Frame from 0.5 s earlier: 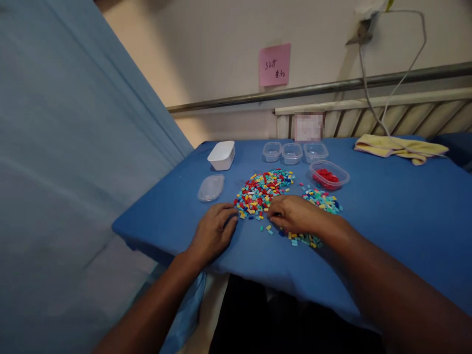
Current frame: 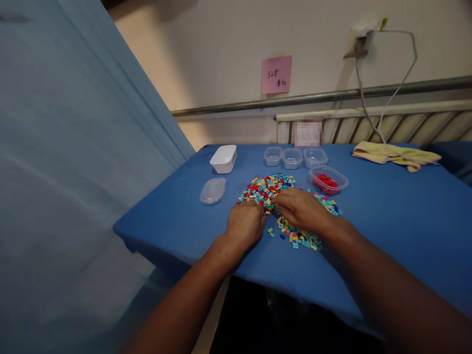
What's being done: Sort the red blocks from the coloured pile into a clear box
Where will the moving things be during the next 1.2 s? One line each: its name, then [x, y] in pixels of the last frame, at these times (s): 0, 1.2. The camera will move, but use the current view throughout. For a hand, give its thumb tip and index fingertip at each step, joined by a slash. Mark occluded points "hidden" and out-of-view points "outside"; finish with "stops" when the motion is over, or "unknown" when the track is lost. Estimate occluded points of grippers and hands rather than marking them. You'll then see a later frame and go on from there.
left hand: [263, 216]/[258, 217] [277, 195]/[276, 197]

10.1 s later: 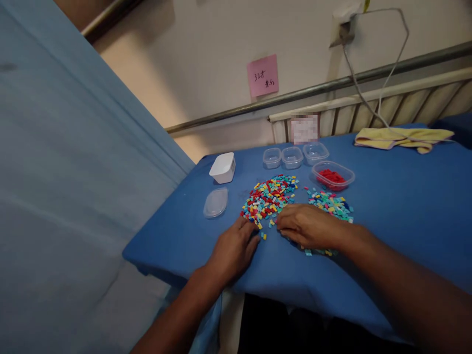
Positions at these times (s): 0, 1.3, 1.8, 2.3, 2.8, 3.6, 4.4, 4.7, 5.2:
left hand: [258, 237]/[259, 233] [286, 208]/[278, 216] [267, 224]/[263, 212] [269, 213]/[270, 210] unknown

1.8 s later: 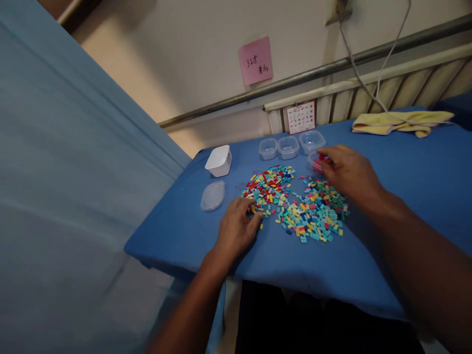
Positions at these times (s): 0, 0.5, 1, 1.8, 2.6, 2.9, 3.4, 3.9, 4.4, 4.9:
left hand: [262, 214]/[259, 203] [264, 203]/[266, 201] unknown
right hand: [318, 164]/[311, 155] [290, 194]/[282, 193] [294, 198]/[288, 202] [275, 202]/[266, 200] [271, 204]/[269, 206] [271, 200]/[269, 203] [275, 203]/[272, 205] [273, 202]/[269, 206] [272, 201]/[274, 205] [302, 172]/[300, 172]

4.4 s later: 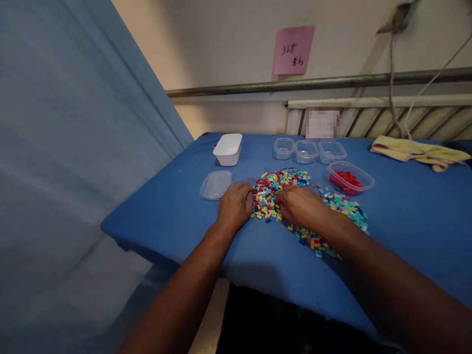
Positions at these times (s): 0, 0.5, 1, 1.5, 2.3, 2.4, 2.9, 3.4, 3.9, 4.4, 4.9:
right hand: [285, 203]/[284, 208] [325, 180]/[320, 180] [306, 188]/[298, 189] [297, 196]/[290, 198] [292, 201]/[281, 201] [292, 201]/[281, 202] [290, 202]/[281, 205] [292, 209]/[287, 216] [298, 204]/[291, 207] [295, 211]/[292, 217] [327, 176]/[321, 175]

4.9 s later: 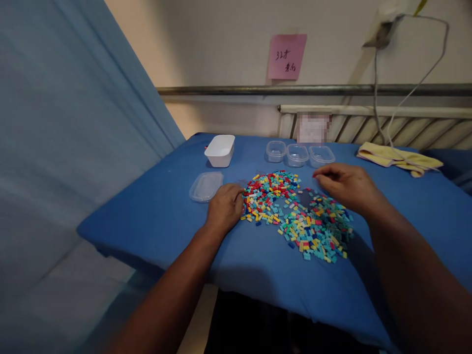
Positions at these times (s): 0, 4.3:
left hand: [239, 195]/[245, 192] [248, 333]/[261, 313]
right hand: [317, 180]/[311, 179] [343, 171]/[337, 164]

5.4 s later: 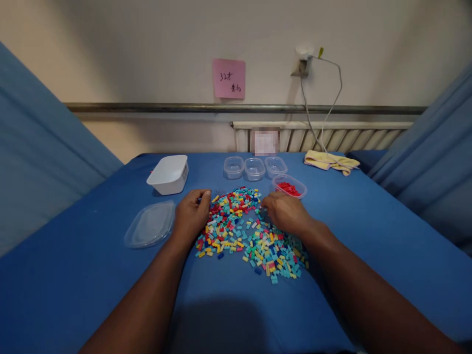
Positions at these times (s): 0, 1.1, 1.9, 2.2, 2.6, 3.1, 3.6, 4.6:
left hand: [208, 193]/[211, 193] [210, 193]/[213, 192] [236, 223]/[234, 203] [241, 224]/[241, 204] [249, 238]/[250, 213] [225, 206]/[229, 195] [206, 194]/[211, 203] [208, 197]/[213, 198]
right hand: [271, 206]/[264, 205] [279, 200]/[278, 199] [234, 220]/[236, 198] [241, 254]/[239, 219] [269, 281]/[256, 247] [262, 243]/[254, 239] [255, 221]/[247, 222] [258, 233]/[253, 239]

